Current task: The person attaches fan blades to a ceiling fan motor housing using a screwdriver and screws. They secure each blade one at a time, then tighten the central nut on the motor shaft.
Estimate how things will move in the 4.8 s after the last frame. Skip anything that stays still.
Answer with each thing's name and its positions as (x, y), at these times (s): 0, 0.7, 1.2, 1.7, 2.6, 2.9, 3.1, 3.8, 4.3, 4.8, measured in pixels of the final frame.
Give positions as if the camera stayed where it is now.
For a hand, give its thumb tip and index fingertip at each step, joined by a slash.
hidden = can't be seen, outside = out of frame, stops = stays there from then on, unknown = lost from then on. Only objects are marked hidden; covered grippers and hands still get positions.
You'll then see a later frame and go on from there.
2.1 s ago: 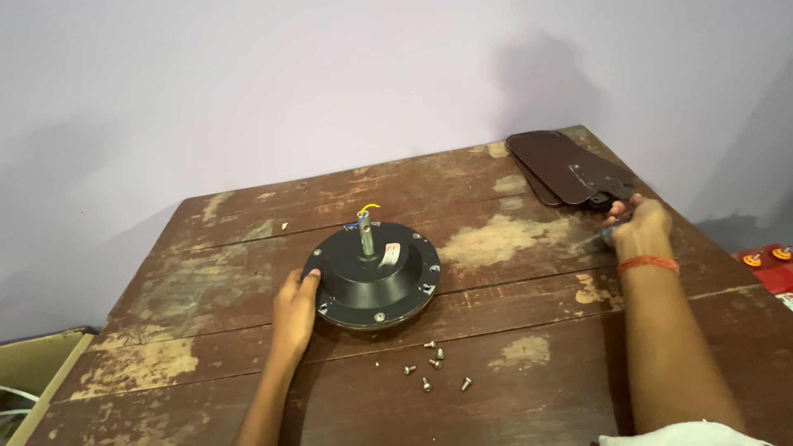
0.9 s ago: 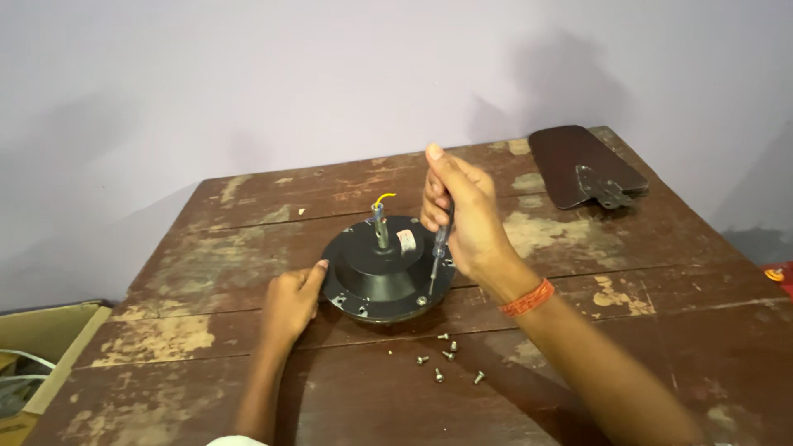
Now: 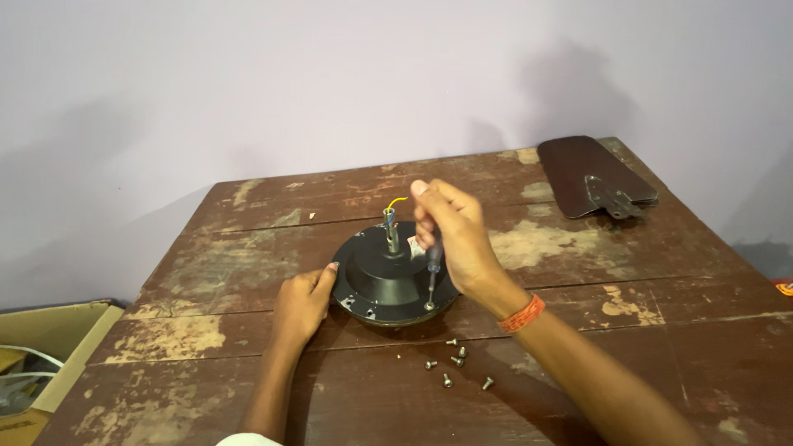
clear screwdriver with red cap: (435, 255) (428, 256) (417, 260) (418, 260) (414, 263) (415, 259) (418, 263) stops
left hand: (332, 263)/(331, 299) (332, 263)/(327, 280) (333, 263)/(324, 279) (333, 265)/(330, 274) (332, 265)/(330, 276) (332, 265)/(330, 279) (333, 265)/(330, 279) (333, 264)/(325, 284) stops
right hand: (417, 186)/(423, 214) (413, 214)/(410, 196) (404, 233)/(412, 221) (401, 228)/(409, 224) (401, 235)/(402, 227) (410, 229)/(399, 217) (409, 235)/(406, 226) (417, 228)/(412, 223) (420, 217)/(411, 214) (417, 225)/(416, 222)

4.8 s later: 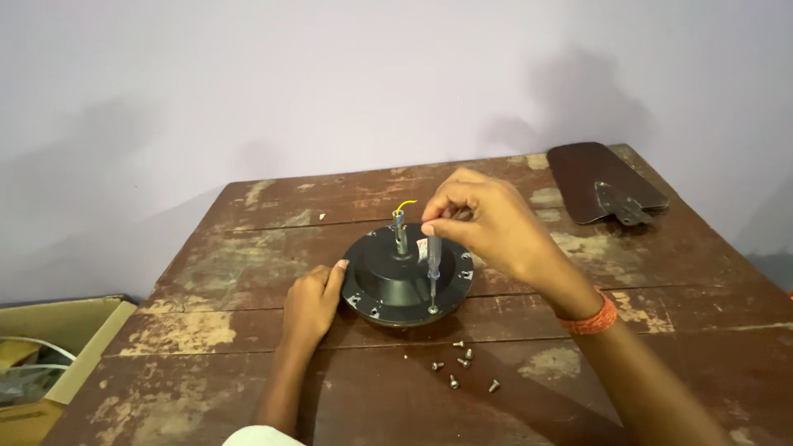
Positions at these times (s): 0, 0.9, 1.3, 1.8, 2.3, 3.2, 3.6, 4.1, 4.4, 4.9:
right hand: (429, 224)/(428, 221) (422, 231)/(421, 225) (432, 227)/(419, 208) (434, 226)/(418, 217) (423, 228)/(420, 216) (419, 230)/(415, 225) (421, 230)/(411, 219) (417, 226)/(422, 222) (422, 224)/(419, 218) (418, 227)/(425, 222)

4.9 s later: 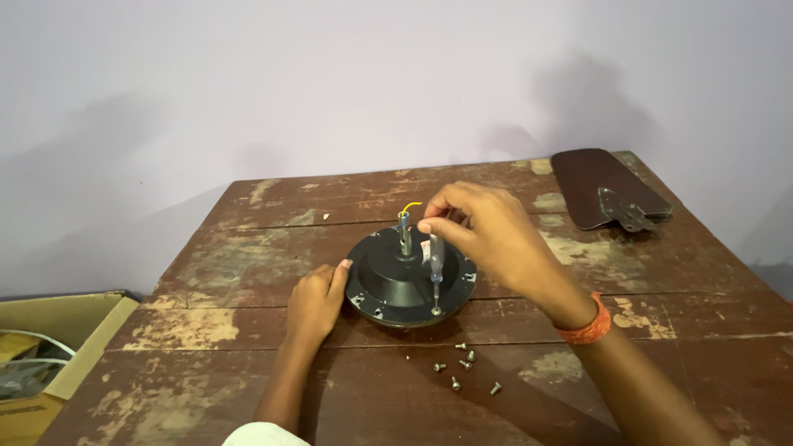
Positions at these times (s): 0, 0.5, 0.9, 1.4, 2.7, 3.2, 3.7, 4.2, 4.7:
right hand: (423, 228)/(429, 223) (419, 231)/(425, 226) (431, 230)/(413, 216) (425, 233)/(416, 226) (433, 229)/(421, 223) stops

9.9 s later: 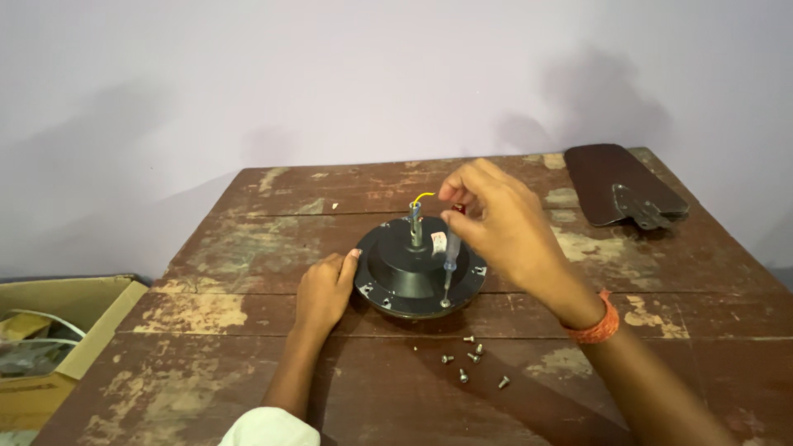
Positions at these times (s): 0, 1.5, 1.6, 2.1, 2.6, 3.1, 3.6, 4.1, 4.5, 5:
right hand: (450, 217)/(449, 203) (440, 226)/(433, 202) (441, 227)/(438, 206) (431, 227)/(432, 212) (448, 220)/(438, 205) (445, 226)/(436, 200) (450, 223)/(434, 205) (439, 221)/(436, 205) (429, 226)/(437, 210) (437, 222)/(441, 211)

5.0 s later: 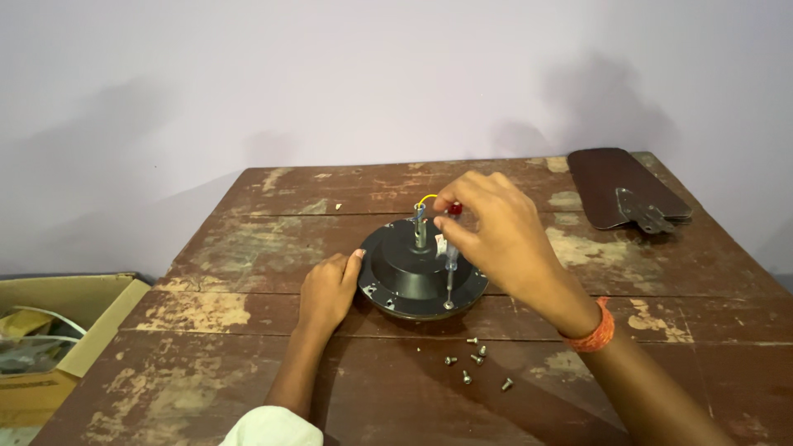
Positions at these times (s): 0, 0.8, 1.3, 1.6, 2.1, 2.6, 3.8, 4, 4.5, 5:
right hand: (439, 223)/(443, 211) (435, 225)/(448, 215) (443, 227)/(432, 207) (441, 224)/(444, 212) (444, 221)/(445, 207) (447, 223)/(448, 200) (434, 227)/(442, 208) (433, 230)/(425, 209) (447, 222)/(438, 207) (436, 229)/(438, 214)

